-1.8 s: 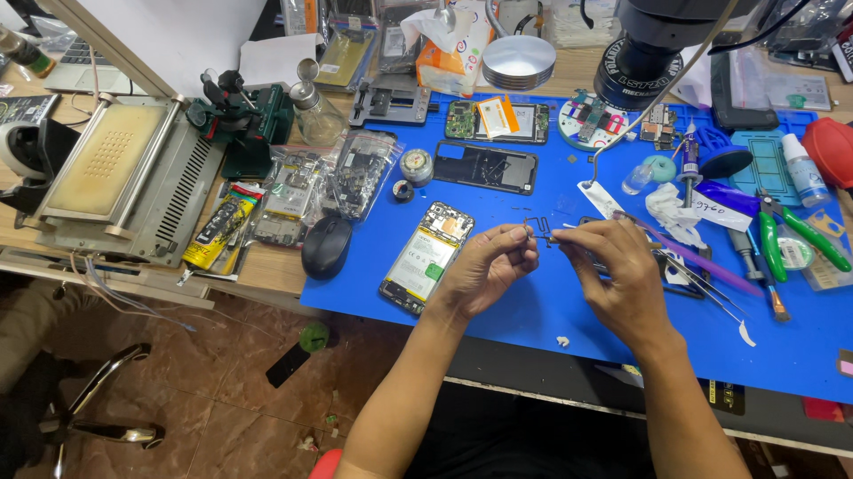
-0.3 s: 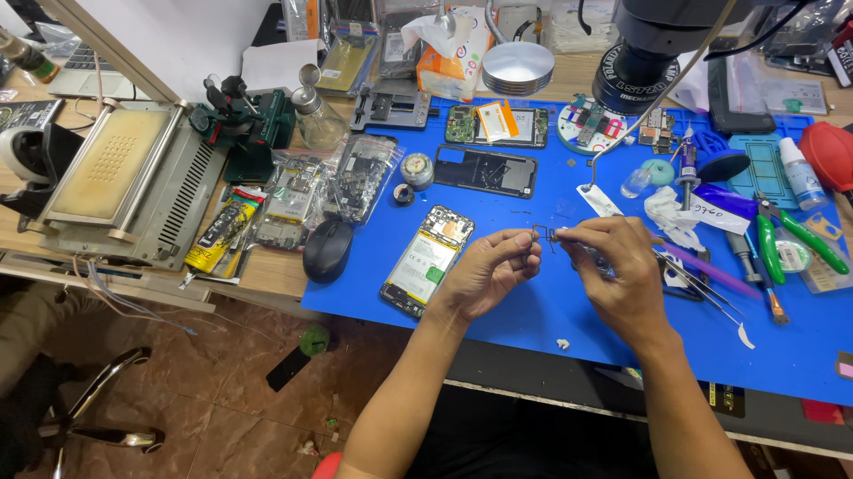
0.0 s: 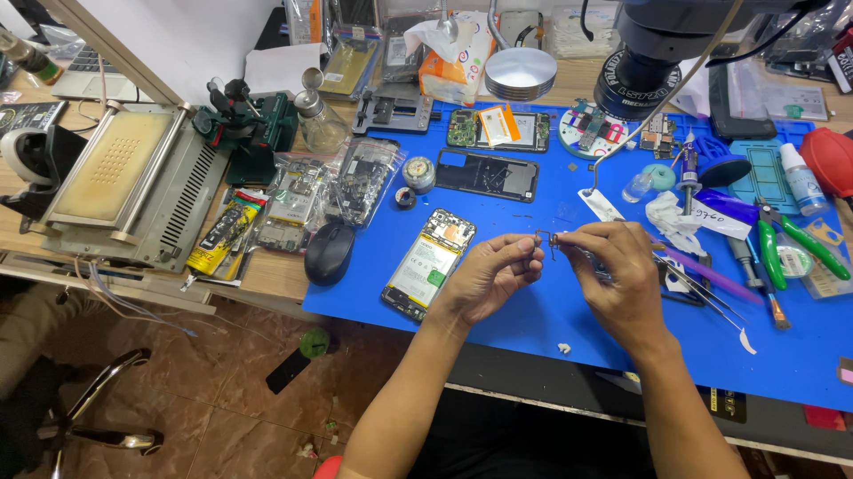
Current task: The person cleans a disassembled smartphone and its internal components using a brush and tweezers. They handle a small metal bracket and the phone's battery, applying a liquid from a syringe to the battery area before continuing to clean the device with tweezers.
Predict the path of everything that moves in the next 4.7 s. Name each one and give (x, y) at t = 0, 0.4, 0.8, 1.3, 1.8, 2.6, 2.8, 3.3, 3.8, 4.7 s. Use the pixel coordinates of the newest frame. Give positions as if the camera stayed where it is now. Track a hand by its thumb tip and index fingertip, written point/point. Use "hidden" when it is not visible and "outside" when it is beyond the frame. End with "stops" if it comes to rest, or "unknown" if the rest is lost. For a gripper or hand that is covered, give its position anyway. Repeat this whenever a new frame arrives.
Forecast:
small thin metal bracket: (546, 239) (547, 237) (545, 236) (547, 235) (553, 251) (552, 248) (552, 249) (552, 249) (555, 250) (558, 257)
left hand: (529, 241)/(539, 240) (529, 241)/(539, 239) (528, 242)/(535, 237) (541, 248)/(542, 238) (548, 251)/(550, 240) (549, 252)/(547, 242) (550, 251)/(548, 241) (546, 247)/(546, 242) (550, 253)/(549, 247) (550, 253)/(551, 248)
right hand: (566, 247)/(558, 237) (567, 245)/(560, 235) (609, 249)/(602, 239) (624, 265)/(622, 254) (565, 256)/(566, 238) (556, 254)/(557, 249) (560, 251)/(558, 247) (560, 250)/(560, 243) (557, 256)/(559, 249) (570, 250)/(569, 242)

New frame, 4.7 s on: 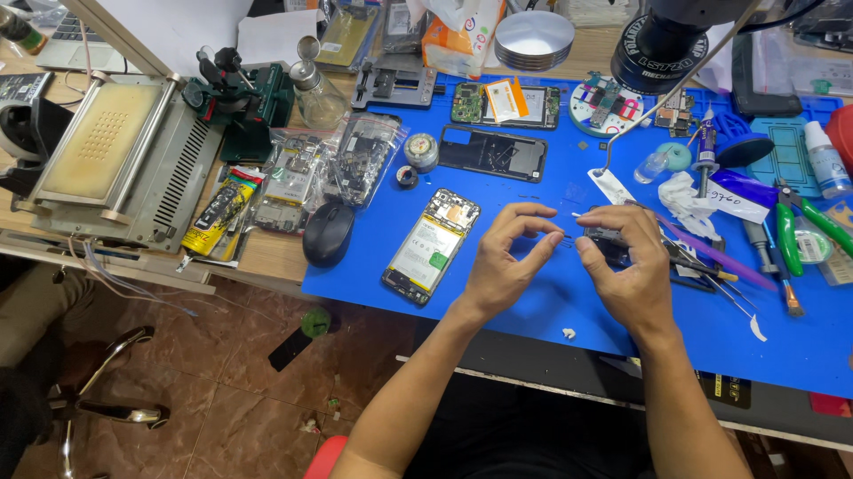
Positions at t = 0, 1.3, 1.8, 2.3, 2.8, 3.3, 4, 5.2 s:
small thin metal bracket: (566, 239) (542, 221) stops
opened smartphone with exposed battery: (432, 246) (432, 246) (432, 246) (432, 246) (432, 246) (440, 245) (489, 186) (484, 205)
left hand: (559, 236)/(560, 231) (492, 244)/(501, 235) (584, 279)/(607, 213) (481, 214)/(481, 209) (452, 264)/(403, 221) (432, 241)/(423, 230) (492, 221)/(477, 181) (474, 214)/(488, 198)
right hand: (581, 233)/(580, 224) (579, 235)/(583, 206) (576, 259)/(550, 205) (608, 219)/(610, 223) (541, 246)/(534, 238) (489, 269)/(489, 254) (500, 249)/(499, 207) (497, 267)/(509, 208)

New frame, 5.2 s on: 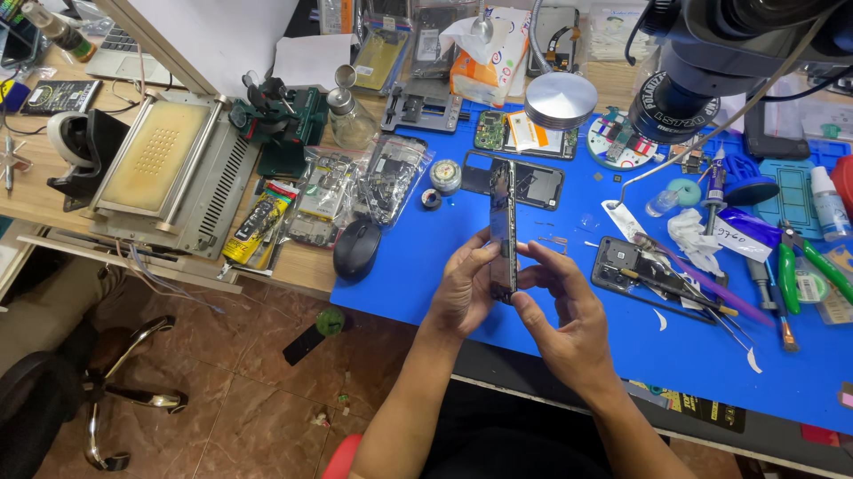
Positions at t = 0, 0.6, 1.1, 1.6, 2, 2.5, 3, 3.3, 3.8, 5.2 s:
opened smartphone with exposed battery: (504, 232) (494, 249) (503, 254) (489, 252) (489, 255) (499, 259) stops
long metal tweezers: (708, 311) (708, 311) (708, 311) (708, 311) (745, 305) (787, 348) (584, 322) (570, 322) (573, 341) (599, 305)
thin black brush with gold ferrule: (685, 291) (690, 290) (693, 289) (755, 258) stops
left hand: (495, 243)/(509, 227) (504, 246)/(505, 232) (513, 253)/(512, 232) (498, 252)/(497, 233) (490, 250)/(505, 246) (496, 251)/(516, 252) (504, 260)/(522, 269) (502, 256)/(526, 265) (500, 257)/(517, 250) (503, 257)/(509, 256)
right hand: (517, 297)/(530, 245) (651, 278)/(648, 268) (701, 296)/(705, 286) (730, 318)/(737, 308) (757, 318)/(770, 311) (715, 312)/(748, 310) (545, 297)/(556, 285) (534, 293)/(545, 282) (534, 304)/(541, 292) (543, 276)/(548, 262)

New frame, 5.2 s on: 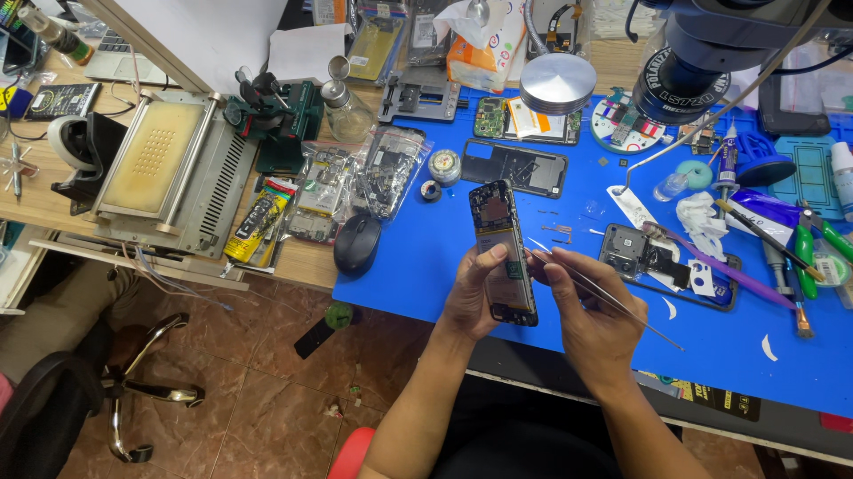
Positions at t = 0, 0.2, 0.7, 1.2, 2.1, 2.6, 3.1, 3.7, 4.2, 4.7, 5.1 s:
opened smartphone with exposed battery: (504, 253) (504, 253) (501, 256) (499, 251) (499, 256) (486, 252) (491, 244) (506, 256) (510, 265) stops
long metal tweezers: (602, 293) (603, 293) (606, 293) (564, 314) (572, 312) (622, 323) (586, 306) stops
small clear needle-tip bottle: (670, 186) (670, 186) (670, 186) (670, 186) (670, 186) (670, 186) (670, 186) (640, 245) (575, 237) stops
left hand: (505, 246)/(511, 244) (506, 245)/(512, 242) (507, 249)/(511, 244) (500, 243)/(507, 241) (499, 249)/(511, 252) (488, 248)/(495, 246) (495, 234)/(500, 234) (510, 248)/(522, 235) stops
right hand: (544, 265)/(549, 250) (545, 266)/(549, 252) (542, 265)/(547, 253) (525, 276)/(528, 264) (531, 276)/(535, 264) (602, 296)/(571, 274) (611, 267)/(632, 264) (628, 251)/(634, 206) (579, 251)/(577, 222) (574, 252)/(567, 224) (576, 251)/(567, 226)

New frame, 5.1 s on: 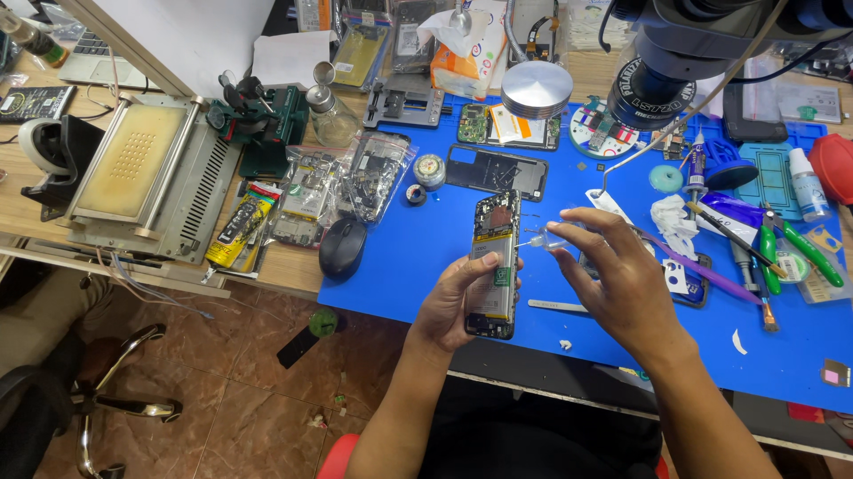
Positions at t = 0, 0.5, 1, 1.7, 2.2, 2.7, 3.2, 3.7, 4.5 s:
opened smartphone with exposed battery: (493, 266) (492, 266) (491, 266) (493, 268) (493, 268) (493, 267) (467, 251) (461, 246) (483, 246)
long metal tweezers: (564, 306) (564, 306) (564, 306) (564, 306) (564, 306) (564, 306) (564, 306) (564, 306) (653, 291)
small clear needle-tip bottle: (550, 239) (550, 238) (560, 230) (550, 232) (550, 232) (550, 231) (748, 228) (737, 243) (721, 242)
left hand: (498, 248)/(500, 252) (497, 249)/(500, 253) (496, 248)/(499, 252) (497, 249)/(500, 254) (499, 250)/(502, 255) (499, 250)/(502, 255) (469, 248)/(476, 236) (462, 240)/(469, 231) (478, 241)/(498, 239)
right hand: (557, 253)/(548, 228) (559, 252)/(549, 227) (554, 245)/(557, 213) (556, 243)/(549, 215) (555, 244)/(549, 216) (557, 243)/(550, 216) (742, 236)/(778, 207) (720, 255)/(759, 239) (617, 290)/(654, 283)

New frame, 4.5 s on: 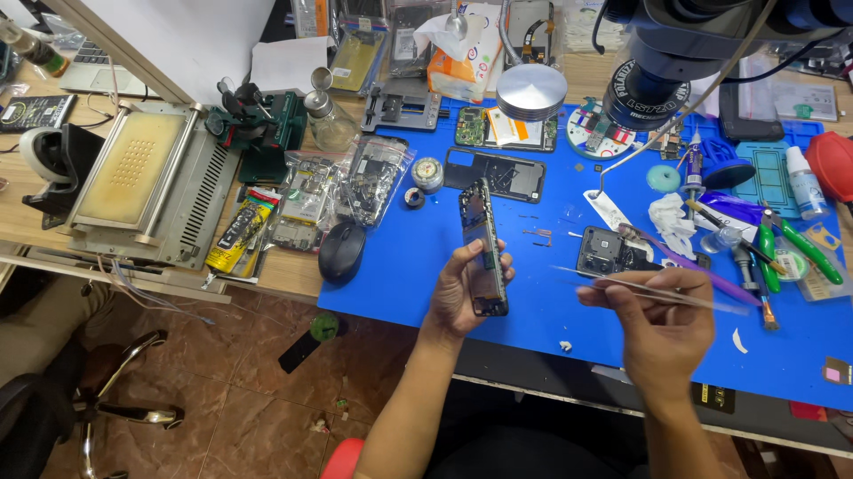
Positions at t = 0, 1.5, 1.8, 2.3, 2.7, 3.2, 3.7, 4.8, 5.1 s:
long metal tweezers: (653, 291) (575, 295) (580, 295) (551, 312) (552, 314) (545, 323) (543, 320) stops
left hand: (478, 244)/(497, 241) (487, 247)/(505, 249) (492, 247)/(509, 252) (491, 247)/(509, 250) (487, 250)/(509, 255) (485, 250)/(506, 256) (486, 247)/(507, 252) stops
right hand: (617, 290)/(654, 283) (533, 286)/(543, 268) (538, 286)/(545, 267) (528, 300)/(522, 282) (522, 295)/(523, 283) (524, 304)/(512, 282) (522, 299)/(511, 280) (527, 294)/(513, 277) (527, 292)/(514, 276)

